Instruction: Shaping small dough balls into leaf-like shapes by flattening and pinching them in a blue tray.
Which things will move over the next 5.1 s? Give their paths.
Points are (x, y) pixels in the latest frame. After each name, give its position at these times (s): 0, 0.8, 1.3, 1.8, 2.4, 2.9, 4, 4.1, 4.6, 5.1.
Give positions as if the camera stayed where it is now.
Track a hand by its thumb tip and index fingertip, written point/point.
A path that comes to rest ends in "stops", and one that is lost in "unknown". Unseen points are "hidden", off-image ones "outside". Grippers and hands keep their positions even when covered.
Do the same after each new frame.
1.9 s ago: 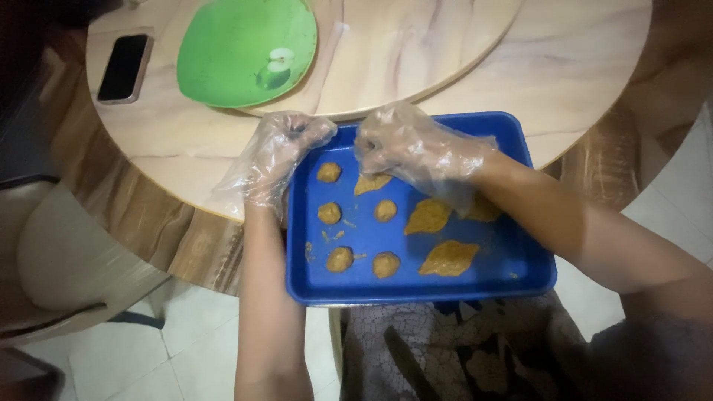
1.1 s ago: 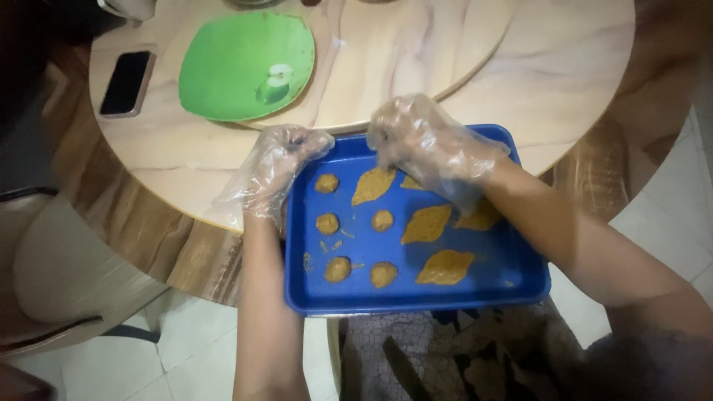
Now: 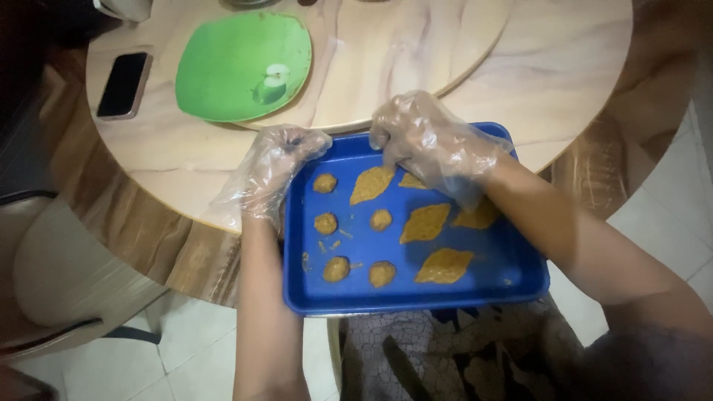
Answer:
right hand: (381, 152)/(394, 167) (391, 162)/(389, 159) (385, 174)/(376, 166) (387, 173)/(382, 165) (384, 167)/(387, 163) (386, 161)/(394, 162) (371, 160)/(383, 166) (376, 170)/(389, 175) (387, 190)/(383, 166) (383, 175)/(384, 161)

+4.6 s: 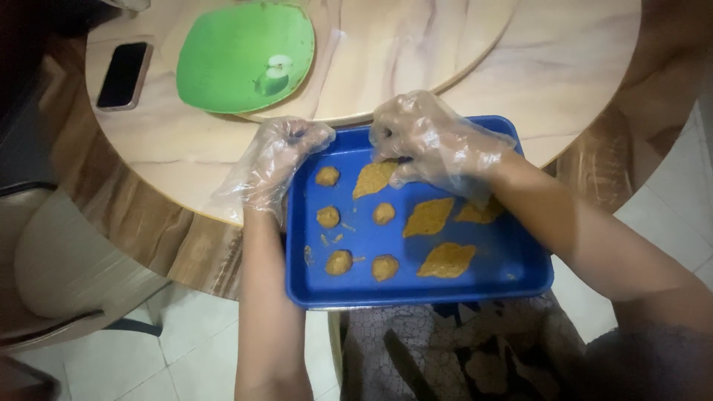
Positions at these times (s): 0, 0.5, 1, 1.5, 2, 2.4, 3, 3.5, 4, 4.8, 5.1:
right hand: (389, 186)/(386, 161) (386, 170)/(386, 156) (380, 163)/(387, 153) (373, 158)/(386, 152) (377, 167)/(390, 165) (378, 169)/(385, 172) (377, 162)/(388, 168) (381, 153)/(389, 160) (387, 151)/(392, 156) (378, 154)/(395, 156) (379, 153)/(390, 168)

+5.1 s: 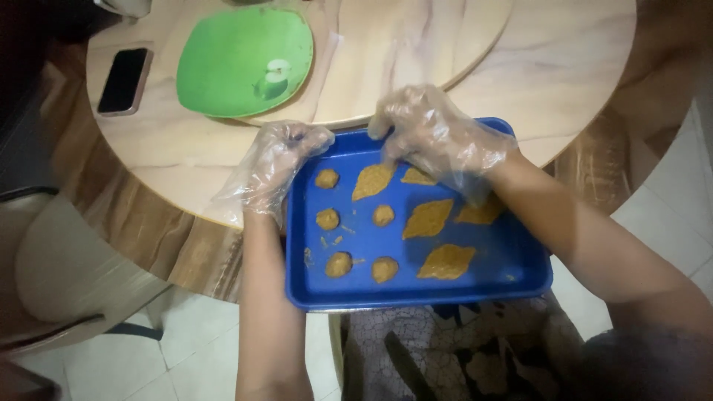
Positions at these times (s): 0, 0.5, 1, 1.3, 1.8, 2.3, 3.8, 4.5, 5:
right hand: (379, 152)/(390, 166) (371, 163)/(382, 171) (360, 171)/(367, 173) (358, 178)/(367, 177) (355, 184)/(370, 180) (337, 191)/(349, 198) (366, 169)/(382, 183) (374, 149)/(388, 167) (369, 143)/(384, 165)

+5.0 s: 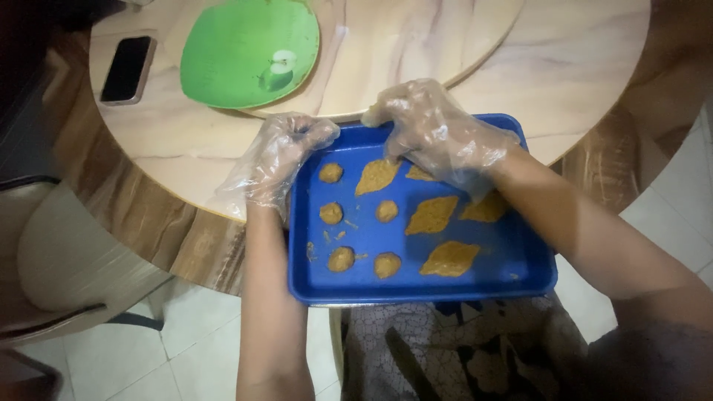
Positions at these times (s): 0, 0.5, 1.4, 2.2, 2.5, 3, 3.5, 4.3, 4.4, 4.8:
right hand: (374, 140)/(389, 162) (373, 173)/(368, 164) (353, 174)/(347, 177) (369, 169)/(364, 181) (364, 178)/(360, 189) (360, 161)/(363, 172) (375, 150)/(384, 159) (414, 155)/(384, 104) (406, 153)/(406, 154) (398, 144)/(406, 137)

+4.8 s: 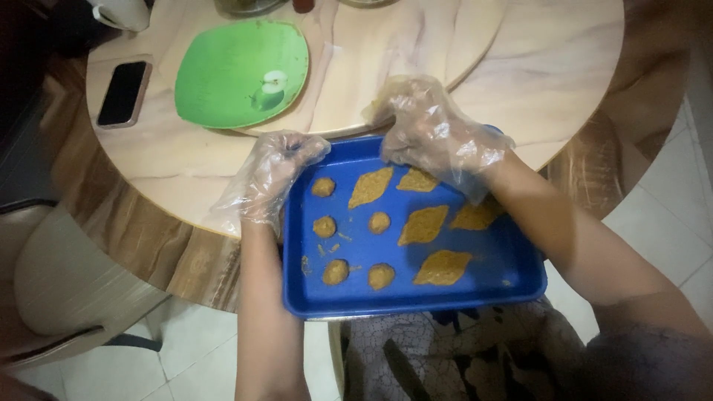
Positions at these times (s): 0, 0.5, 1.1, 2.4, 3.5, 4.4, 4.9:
tan dough piece: (379, 223) (379, 223) (379, 223) (379, 226) (369, 235) stops
right hand: (387, 156)/(394, 149) (386, 162)/(396, 163) (377, 156)/(370, 141) (392, 220)/(380, 229) (360, 233)/(355, 222) (380, 231)/(363, 239) (388, 224)/(358, 238)

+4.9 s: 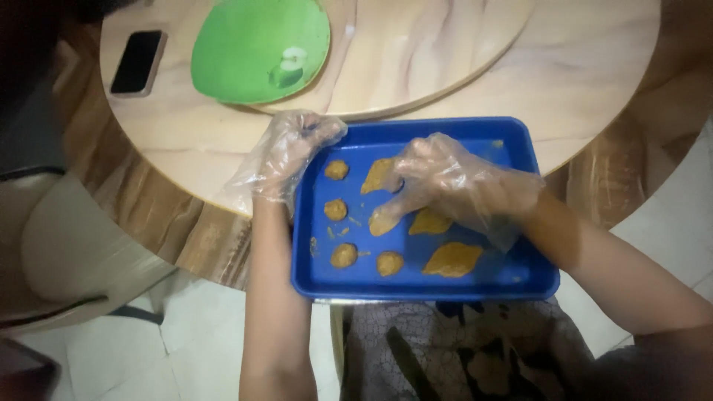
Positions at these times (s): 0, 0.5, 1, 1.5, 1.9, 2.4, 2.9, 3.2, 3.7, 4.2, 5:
right hand: (405, 210)/(375, 222) (404, 201)/(372, 205) (404, 203)/(372, 204) (405, 214)/(373, 209) (402, 220)/(370, 210) (386, 233)/(377, 227) (379, 221)/(371, 230) (374, 223)/(368, 213) (407, 219)/(402, 207) (399, 207)/(395, 204) (396, 185)/(397, 199)

